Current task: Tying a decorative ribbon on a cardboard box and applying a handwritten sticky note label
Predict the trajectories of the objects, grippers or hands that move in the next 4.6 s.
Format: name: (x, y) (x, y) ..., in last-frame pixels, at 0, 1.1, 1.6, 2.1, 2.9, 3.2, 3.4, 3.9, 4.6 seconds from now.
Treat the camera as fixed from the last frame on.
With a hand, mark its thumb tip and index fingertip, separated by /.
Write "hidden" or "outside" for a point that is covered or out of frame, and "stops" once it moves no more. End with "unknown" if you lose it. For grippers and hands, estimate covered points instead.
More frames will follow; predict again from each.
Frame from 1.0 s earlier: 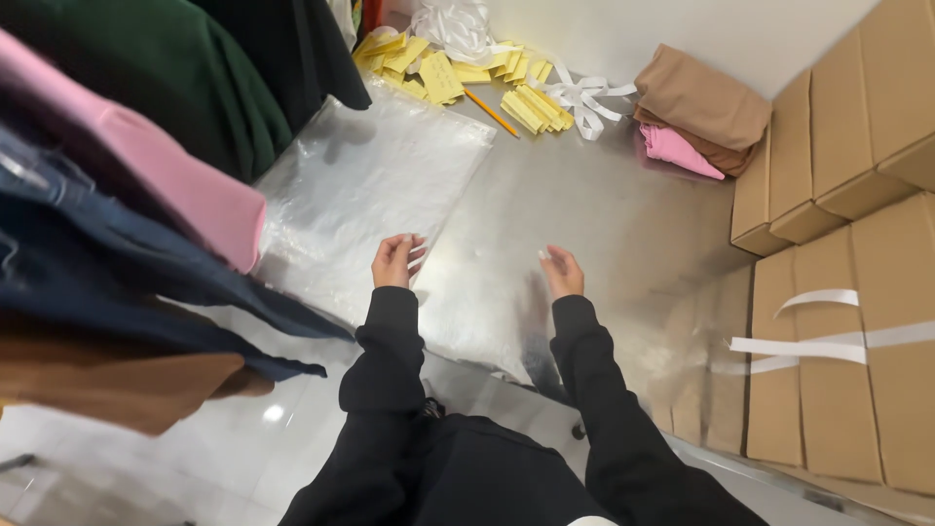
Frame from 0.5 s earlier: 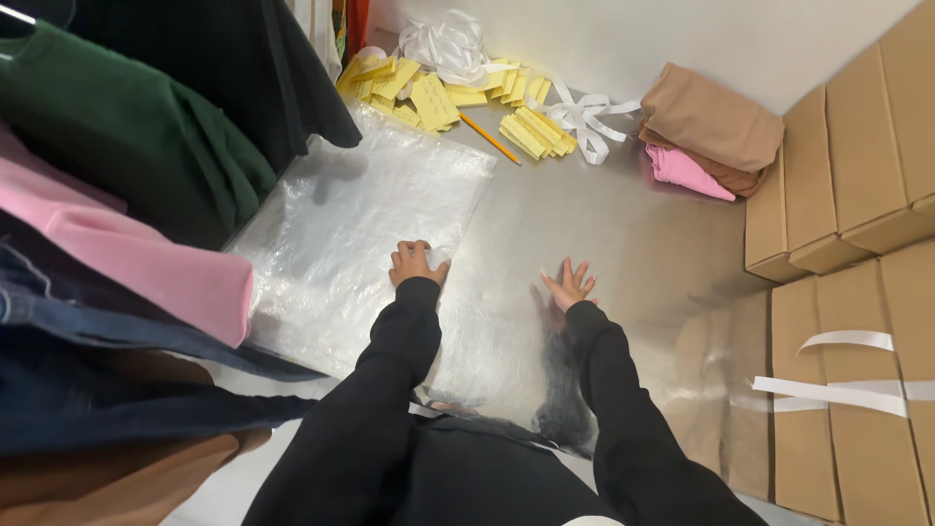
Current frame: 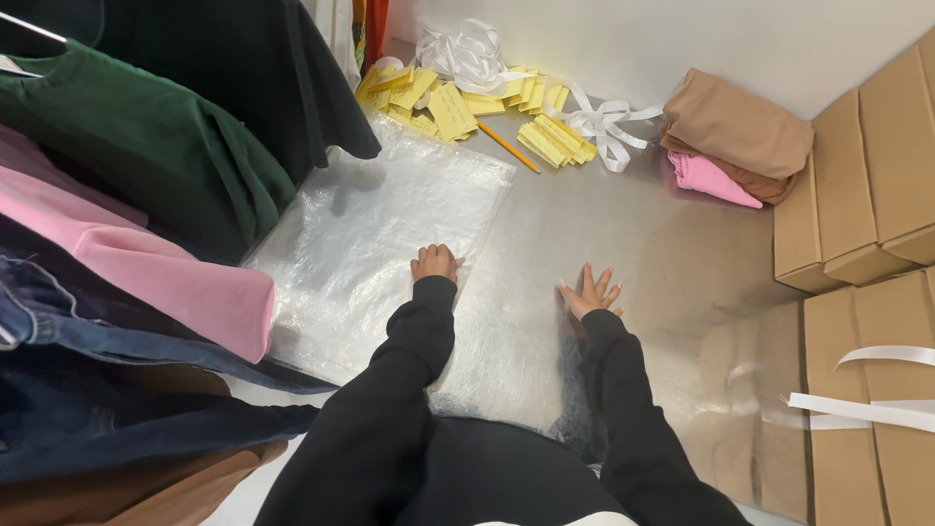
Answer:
clear plastic bag: (383, 248) (383, 248) (383, 248) (391, 265) (478, 267) (478, 267) (463, 277) (457, 273) (497, 225)
left hand: (455, 261)/(449, 262) (477, 275)/(463, 277) (477, 274)/(465, 267) (467, 270)/(466, 273) (505, 294)/(494, 301) (522, 300)/(506, 299) (562, 301)/(547, 295) (559, 290)/(544, 281) (577, 212)/(571, 223)
right hand: (558, 280)/(588, 264) (570, 297)/(594, 277) (575, 301)/(598, 280) (591, 291)/(601, 282) (589, 272)/(592, 261) (579, 267)/(578, 260) (556, 277)/(559, 264) (559, 275)/(554, 272) (675, 223)/(661, 223)

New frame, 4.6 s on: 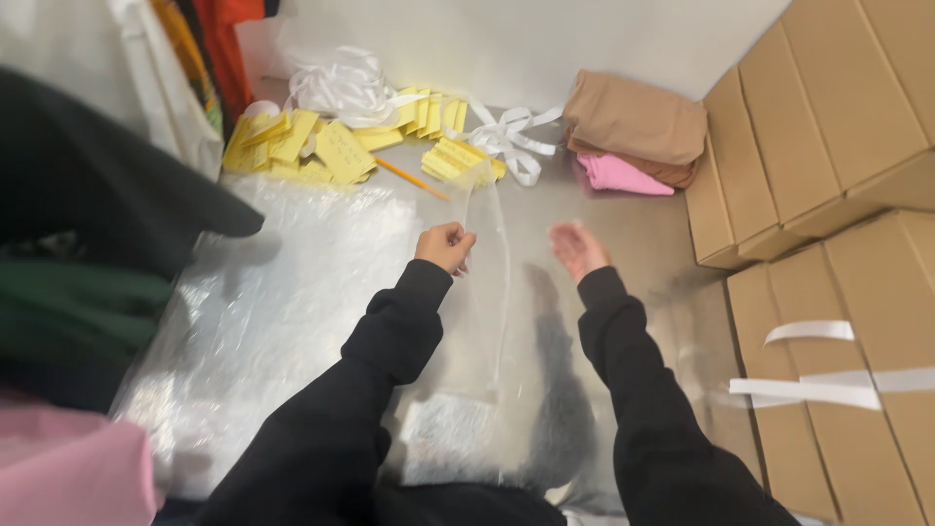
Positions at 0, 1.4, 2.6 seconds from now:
clear plastic bag: (383, 278) (386, 269) (407, 321)
folded tan garment: (636, 118) (652, 174) (608, 316)
left hand: (470, 240)/(466, 253) (484, 261)/(482, 273) (500, 322)/(493, 323)
right hand: (574, 224)/(562, 225) (634, 210)/(634, 200) (619, 304)/(613, 299)

